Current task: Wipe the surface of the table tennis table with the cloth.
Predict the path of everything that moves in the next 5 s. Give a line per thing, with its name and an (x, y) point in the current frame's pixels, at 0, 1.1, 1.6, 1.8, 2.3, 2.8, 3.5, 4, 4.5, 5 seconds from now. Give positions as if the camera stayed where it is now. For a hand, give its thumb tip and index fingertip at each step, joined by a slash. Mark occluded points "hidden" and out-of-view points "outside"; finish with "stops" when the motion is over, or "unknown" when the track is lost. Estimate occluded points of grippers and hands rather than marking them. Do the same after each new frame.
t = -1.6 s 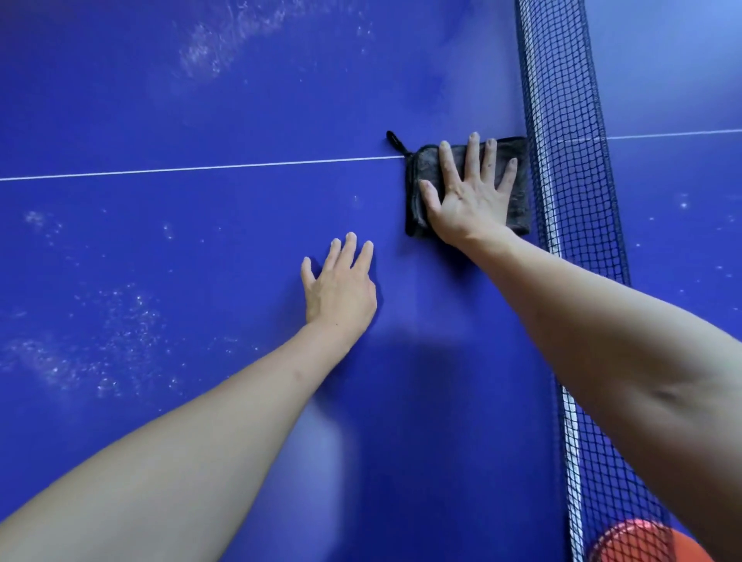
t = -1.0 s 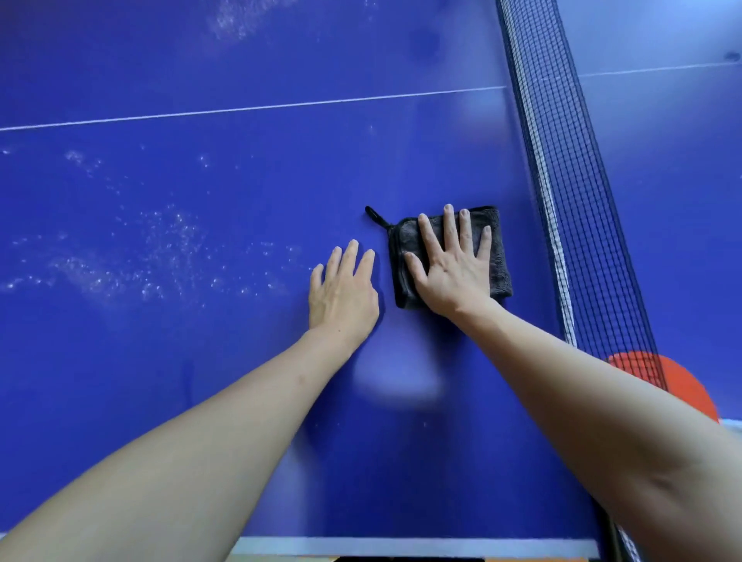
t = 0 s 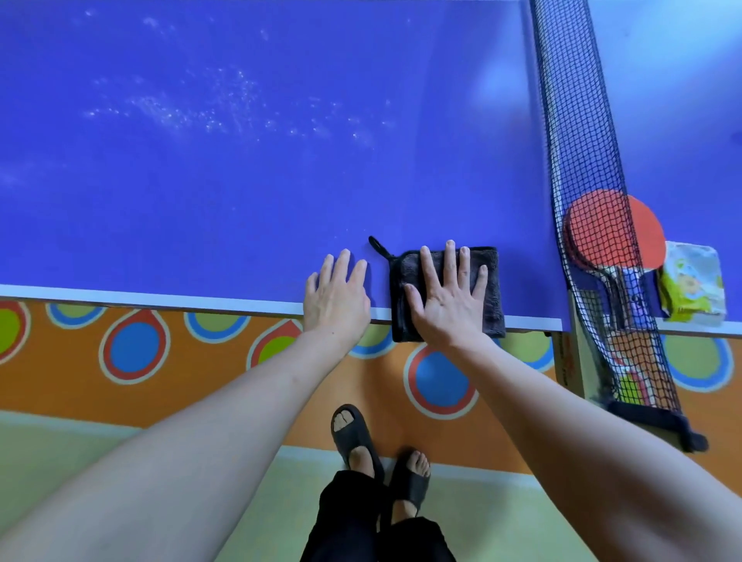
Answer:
dark gray cleaning cloth: (446, 293) (432, 105) (428, 25) (427, 18) (405, 77) (382, 208) (358, 297) (350, 246) (357, 158) (367, 54)
left hand: (360, 289)/(357, 260) (360, 105)/(360, 86) (358, 55)/(364, 36) (357, 55)/(365, 34) (336, 89)/(341, 65) (290, 219)/(296, 189) (265, 278)/(273, 249) (256, 244)/(263, 215) (274, 156)/(278, 131) (298, 58)/(302, 37)
right hand: (411, 284)/(430, 249) (405, 91)/(422, 69) (404, 9)/outside (401, 1)/outside (376, 66)/(392, 46) (349, 196)/(369, 167) (326, 280)/(350, 249) (321, 229)/(344, 200) (328, 142)/(350, 118) (340, 38)/(359, 21)

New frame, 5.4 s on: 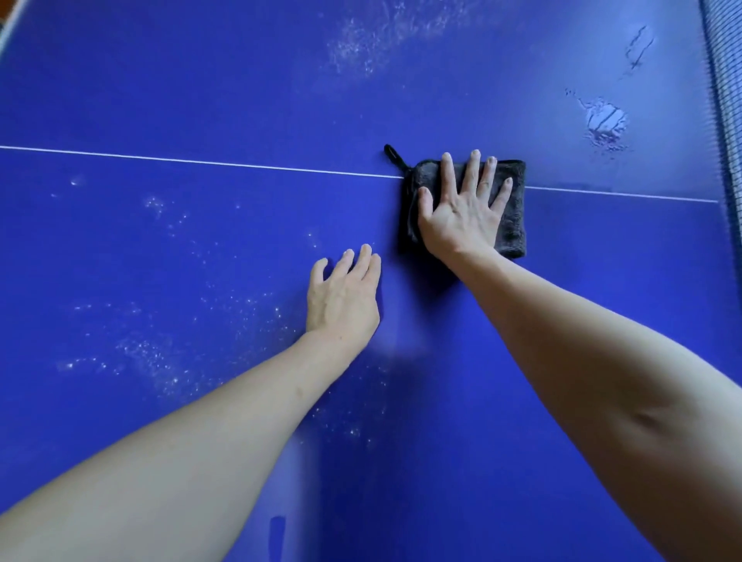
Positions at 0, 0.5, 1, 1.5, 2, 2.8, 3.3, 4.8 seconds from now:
dark gray cleaning cloth: (466, 207) (446, 282) (400, 519) outside outside (379, 319) (390, 199) outside
left hand: (356, 287)/(371, 249) (341, 317)/(357, 273) (267, 554)/(285, 501) outside outside (274, 357)/(283, 310) (291, 274)/(300, 231) outside
right hand: (427, 191)/(452, 160) (404, 269)/(429, 231) (351, 502)/(384, 450) outside outside (338, 302)/(366, 263) (351, 187)/(374, 154) outside

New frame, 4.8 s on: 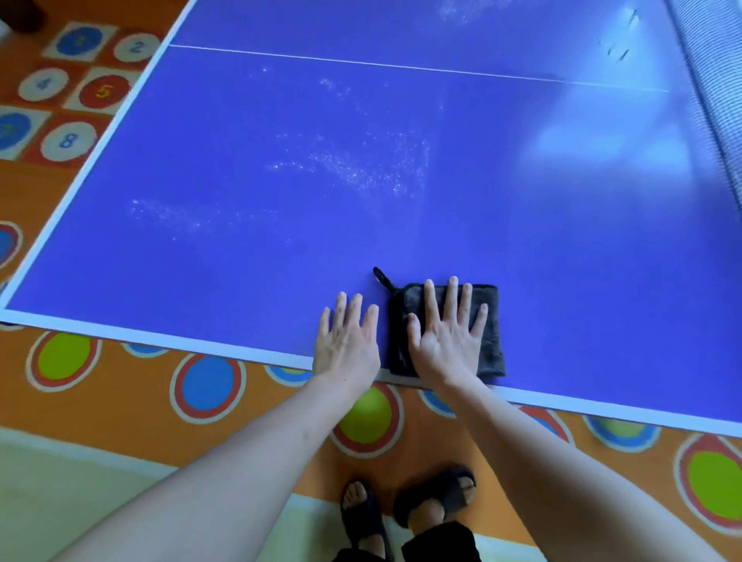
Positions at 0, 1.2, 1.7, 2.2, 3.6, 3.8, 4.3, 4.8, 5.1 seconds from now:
dark gray cleaning cloth: (445, 330) (525, 250) (527, 176) (519, 109) (518, 98) (587, 104) (676, 119) (540, 108) (465, 108)
left hand: (367, 333)/(370, 297) (457, 260)/(460, 232) (464, 178)/(465, 155) (455, 119)/(457, 102) (464, 114)/(469, 91) (524, 124)/(528, 104) (572, 132)/(574, 115) (454, 128)/(452, 113) (408, 131)/(404, 116)
right hand: (416, 315)/(434, 284) (497, 236)/(508, 209) (504, 159)/(517, 141) (497, 93)/(511, 79) (499, 91)/(498, 76) (568, 96)/(566, 82) (649, 109)/(651, 93) (513, 103)/(515, 85) (439, 107)/(438, 88)

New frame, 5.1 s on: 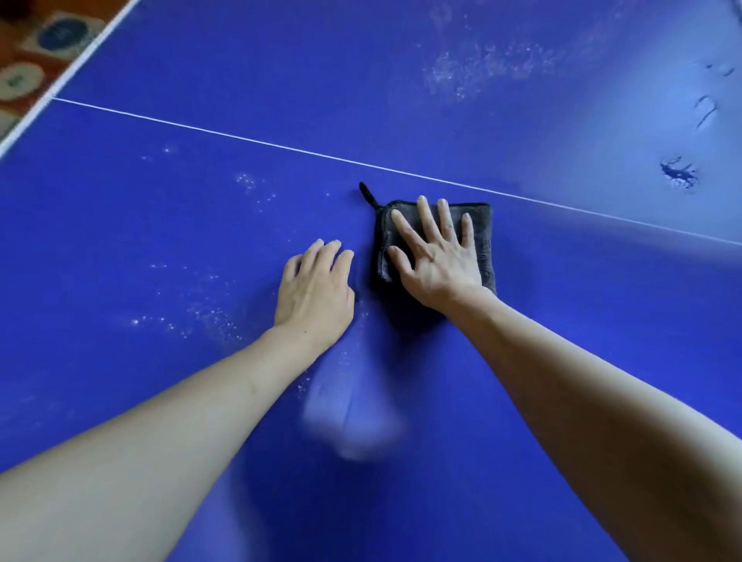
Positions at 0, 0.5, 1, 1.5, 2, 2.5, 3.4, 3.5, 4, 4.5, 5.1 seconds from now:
dark gray cleaning cloth: (435, 249) (586, 304) outside (584, 346) (427, 311) (508, 341) outside (713, 410) (413, 368) (426, 375) outside
left hand: (339, 286)/(341, 256) (485, 328)/(486, 296) (663, 390)/(664, 353) (461, 359)/(458, 323) (316, 360)/(314, 323) (446, 375)/(440, 334) (648, 434)/(640, 397) (611, 428)/(604, 389) (320, 417)/(319, 380) (324, 423)/(327, 388) (641, 510)/(637, 468)
right hand: (394, 246)/(400, 211) (551, 305)/(547, 264) outside (537, 336)/(548, 294) (385, 314)/(393, 272) (496, 358)/(491, 314) (741, 435)/(734, 382) (692, 417)/(685, 367) (384, 382)/(385, 336) (392, 378)/(402, 333) (725, 505)/(721, 448)

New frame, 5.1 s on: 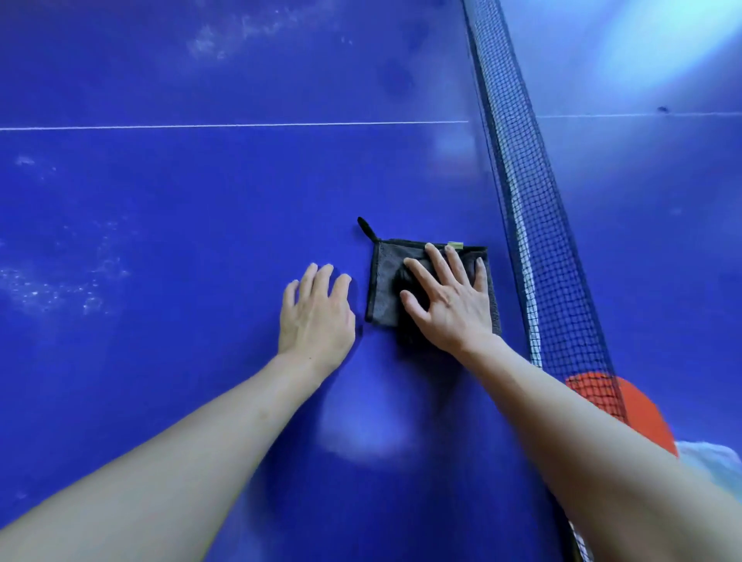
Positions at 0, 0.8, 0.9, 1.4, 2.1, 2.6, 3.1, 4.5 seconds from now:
dark gray cleaning cloth: (431, 291) (354, 322) (306, 326) (143, 360) (428, 392) (477, 437) (305, 442) (371, 557)
left hand: (339, 308)/(341, 284) (247, 360)/(249, 334) (200, 374)/(202, 347) (5, 457)/(12, 425) (277, 476)/(282, 439) (345, 487)/(349, 453) (176, 516)/(176, 483) outside
right hand: (406, 292)/(413, 259) (317, 328)/(326, 294) (267, 334)/(278, 299) (98, 379)/(115, 334) (397, 398)/(406, 353) (440, 436)/(452, 388) (262, 455)/(279, 405) outside/(342, 516)

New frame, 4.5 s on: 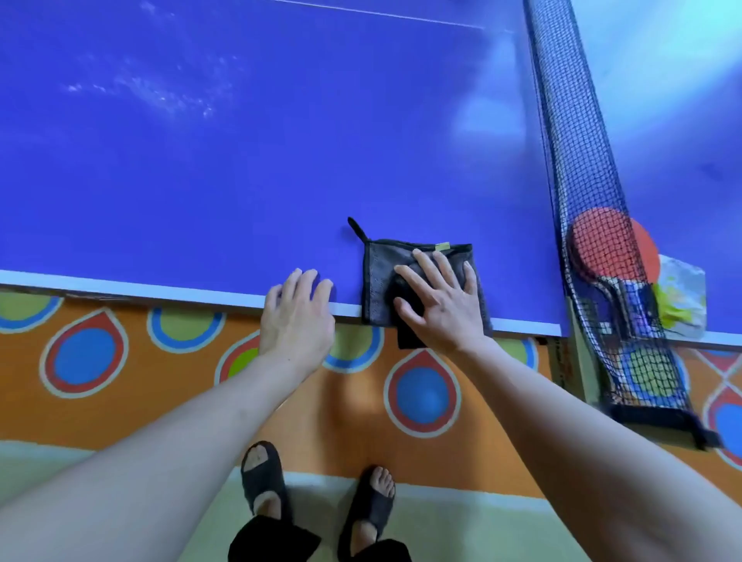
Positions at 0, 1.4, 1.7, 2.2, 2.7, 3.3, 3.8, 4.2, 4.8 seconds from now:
dark gray cleaning cloth: (423, 291) (314, 258) (292, 260) (282, 259) (282, 254) (203, 252) (160, 245) (165, 240) (185, 139)
left hand: (319, 312)/(322, 290) (236, 299)/(235, 281) (226, 302)/(223, 282) (269, 300)/(254, 282) (208, 283)/(195, 273) (115, 285)/(120, 278) (48, 260)/(62, 263) (70, 225)/(79, 226) (87, 122)/(102, 133)
right hand: (400, 299)/(402, 269) (281, 263)/(285, 235) (275, 264)/(264, 239) (298, 232)/(290, 230) (266, 257)/(257, 232) (168, 266)/(161, 236) (128, 268)/(123, 230) (129, 255)/(128, 223) (153, 145)/(158, 121)

